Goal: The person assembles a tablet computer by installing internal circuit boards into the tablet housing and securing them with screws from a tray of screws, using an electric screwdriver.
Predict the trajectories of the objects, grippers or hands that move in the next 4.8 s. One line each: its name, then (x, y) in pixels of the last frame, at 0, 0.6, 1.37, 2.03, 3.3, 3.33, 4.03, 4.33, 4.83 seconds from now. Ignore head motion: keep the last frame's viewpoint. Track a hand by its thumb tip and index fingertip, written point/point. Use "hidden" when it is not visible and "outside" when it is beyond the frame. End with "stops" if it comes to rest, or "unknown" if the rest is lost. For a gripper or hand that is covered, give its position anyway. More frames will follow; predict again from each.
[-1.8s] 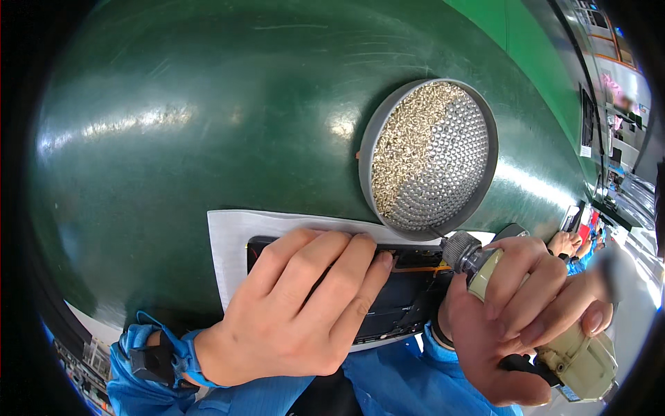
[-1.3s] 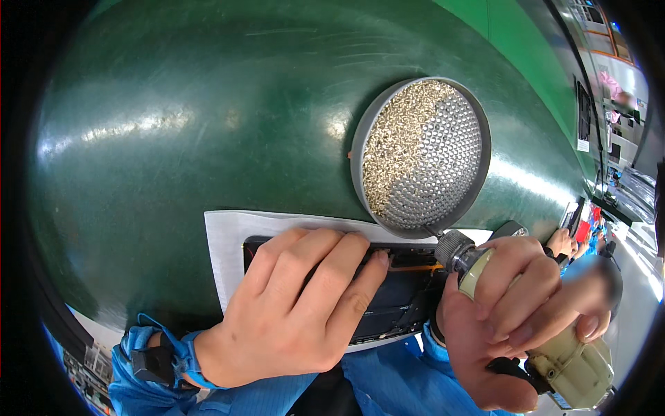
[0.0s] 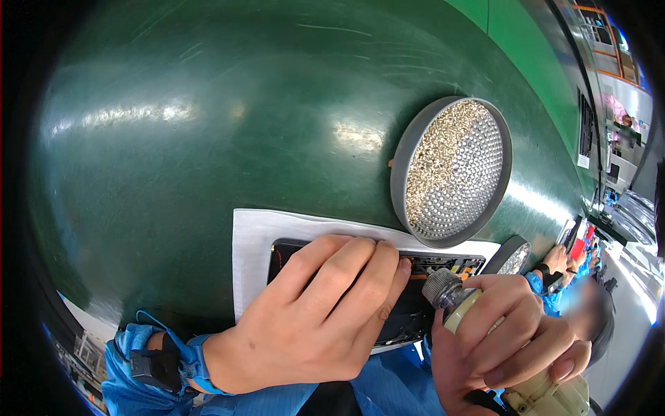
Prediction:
pale green electric screwdriver: (506, 350) (503, 354) (539, 326) (548, 344) (505, 350) (503, 352) (585, 363) hidden hidden
black tablet housing on white sheet: (379, 294) (373, 300) (375, 298) (375, 289) (339, 287) (337, 289) (393, 319) (394, 320) outside
left hand: (371, 298)/(394, 267) (375, 300)/(394, 267) (359, 310)/(385, 274) (381, 292)/(390, 270) (380, 283)/(384, 255) (378, 285)/(383, 257) (269, 321)/(263, 279) (270, 300)/(252, 271) unknown
right hand: (512, 393)/(509, 365) outside/(573, 380) outside/(619, 329) outside/(572, 382) outside/(582, 386) outside/(581, 390) (541, 335)/(582, 293) (445, 301)/(466, 292) (550, 338)/(540, 342)

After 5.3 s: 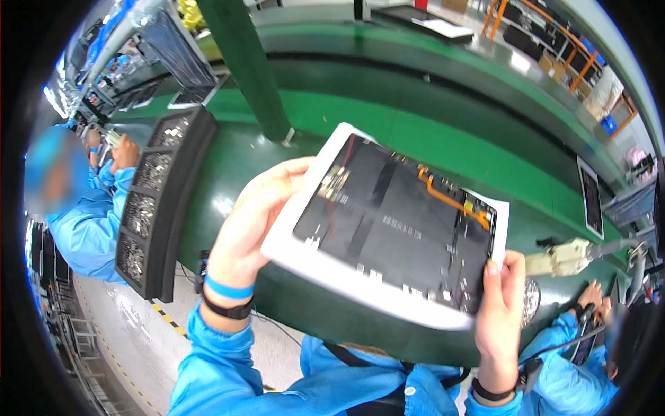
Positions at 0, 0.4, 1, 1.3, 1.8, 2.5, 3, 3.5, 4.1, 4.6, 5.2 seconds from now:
black tablet housing on white sheet: (400, 227) (354, 94) (280, 83) stops
left hand: (294, 181)/(317, 167) (350, 187)/(344, 175) (408, 228)/(408, 225) (401, 228)/(402, 228) (401, 230)/(403, 228) (407, 231)/(409, 227) (403, 223)/(402, 217) (408, 220)/(406, 214) (408, 226)/(404, 220) (408, 226)/(408, 222) (412, 235)/(413, 231)
right hand: (494, 261)/(493, 256) (404, 103)/(415, 106) (410, 255)/(418, 256) (407, 250)/(409, 254) (410, 246)/(408, 251) (413, 245)/(409, 249) (411, 241)/(406, 243) (408, 235)/(404, 235) (413, 240)/(408, 242) (415, 244)/(411, 247) (415, 247)/(411, 252)

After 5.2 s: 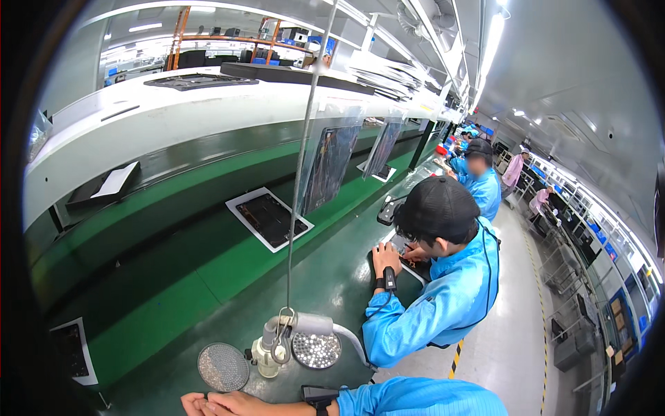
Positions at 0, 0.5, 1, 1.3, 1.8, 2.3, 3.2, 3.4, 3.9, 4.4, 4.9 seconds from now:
pale green electric screwdriver: (267, 356) (267, 356) (267, 356) (267, 356) (267, 356) (267, 356) (267, 356) (267, 356) (267, 356) (267, 356) (290, 312)
black tablet housing on white sheet: (269, 218) (269, 218) (269, 218) (269, 218) (269, 218) (253, 229) (178, 262) (129, 355) outside (267, 413) (273, 406)
left hand: (204, 399)/(204, 395) (203, 398)/(202, 392) (202, 393)/(200, 386) (202, 388)/(201, 384) (208, 389)/(206, 385) (221, 390)/(212, 383) (201, 377)/(191, 366) (162, 381)/(157, 364) outside outside (231, 408)/(215, 393)
right hand: (211, 407)/(217, 408) (210, 407)/(213, 406) (210, 401)/(213, 399) (197, 392)/(202, 390) (135, 247)/(144, 236) (286, 216)/(300, 214) (200, 257)/(205, 252) (175, 327)/(173, 327) outside (308, 385)/(317, 383) (272, 337)/(292, 302)

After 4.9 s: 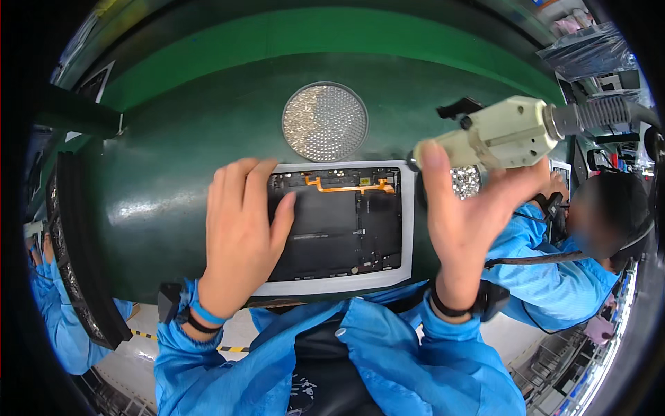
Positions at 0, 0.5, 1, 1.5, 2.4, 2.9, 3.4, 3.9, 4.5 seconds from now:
pale green electric screwdriver: (494, 137) (524, 222) (512, 214) (506, 205) (474, 175) (453, 179) (448, 176) (438, 185) (424, 173)
black tablet housing on white sheet: (322, 224) (322, 224) (322, 224) (322, 224) (322, 224) (338, 229) (333, 229) (334, 235) (336, 237)
left hand: (277, 199)/(270, 166) (292, 200)/(291, 160) (278, 202)/(280, 169) (273, 203)/(275, 169) (291, 208)/(294, 160) (300, 218)/(297, 169) (305, 218)/(295, 172) (305, 224)/(316, 188) (305, 226)/(313, 192)
right hand: (443, 146)/(515, 129) (511, 201)/(560, 199) (516, 238)/(540, 196) (511, 222)/(534, 185) (456, 177)/(514, 136) (433, 188)/(473, 142) (430, 209)/(461, 136) (432, 170)/(462, 123) (383, 188)/(447, 114)

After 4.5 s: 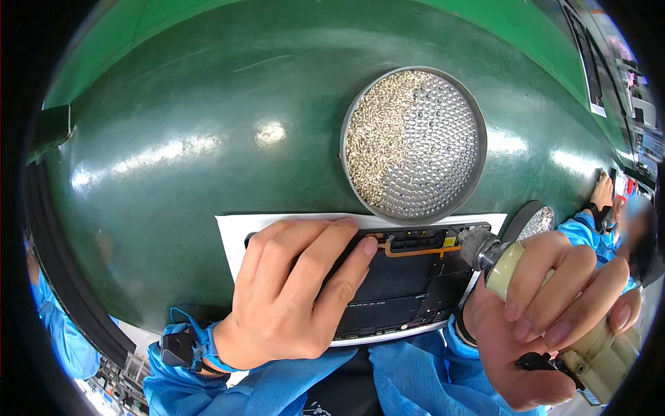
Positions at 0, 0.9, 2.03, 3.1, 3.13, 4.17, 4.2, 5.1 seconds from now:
pale green electric screwdriver: (556, 312) (537, 298) (504, 332) (553, 332) (551, 328) (551, 338) (556, 340) (475, 335)
black tablet housing on white sheet: (379, 281) (365, 277) (375, 276) (382, 291) (383, 290) (377, 291) (382, 292) (310, 276)
left hand: (342, 275)/(365, 243) (356, 279)/(367, 242) (368, 283)/(381, 248) (374, 289)/(386, 256) (374, 290)/(386, 257) (375, 289)/(386, 257) (381, 289)/(392, 258) (357, 270)/(350, 245)
right hand: (526, 378)/(629, 292) outside/(616, 301) outside/(590, 379) outside/(601, 357) outside/(601, 350) outside/(613, 353) unknown

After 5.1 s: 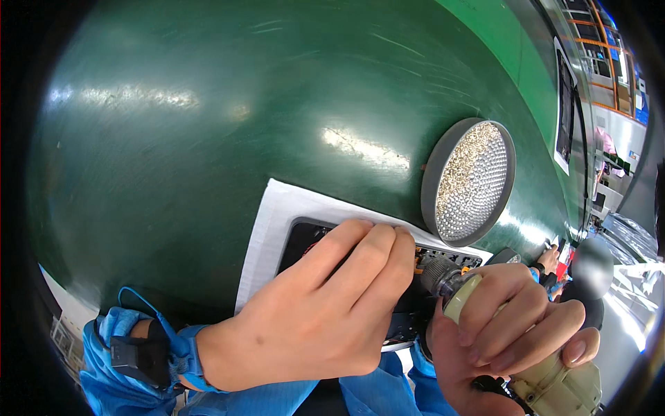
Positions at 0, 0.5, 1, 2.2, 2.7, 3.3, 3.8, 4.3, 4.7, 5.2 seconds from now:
pale green electric screwdriver: (509, 338) (530, 348) (572, 314) (572, 314) (572, 314) (572, 314) (572, 314) (572, 314) (572, 314) (584, 313)
black tablet housing on white sheet: (379, 289) (366, 329) (392, 314) hidden hidden hidden hidden hidden hidden hidden
black tablet housing on white sheet: (564, 106) (564, 106) (564, 106) (564, 106) (527, 71) (565, 57) (339, 253) (379, 270) (407, 278) (407, 278)
left hand: (380, 285)/(388, 260) (364, 292)/(400, 265) (252, 288)/(223, 220) (265, 117)/(291, 88) (300, 164)/(330, 135) (469, 168)/(456, 118) (194, 330)/(186, 257) (288, 282)/(296, 224) (294, 266)/(319, 233) (387, 232)/(426, 210)
right hand: outside/(606, 350) outside/(595, 351) (437, 314)/(472, 300) outside (544, 96)/(544, 103) (530, 73)/(511, 71) (382, 376)/(384, 361) (431, 286)/(434, 295) (494, 286)/(516, 295) (573, 300)/(581, 298)

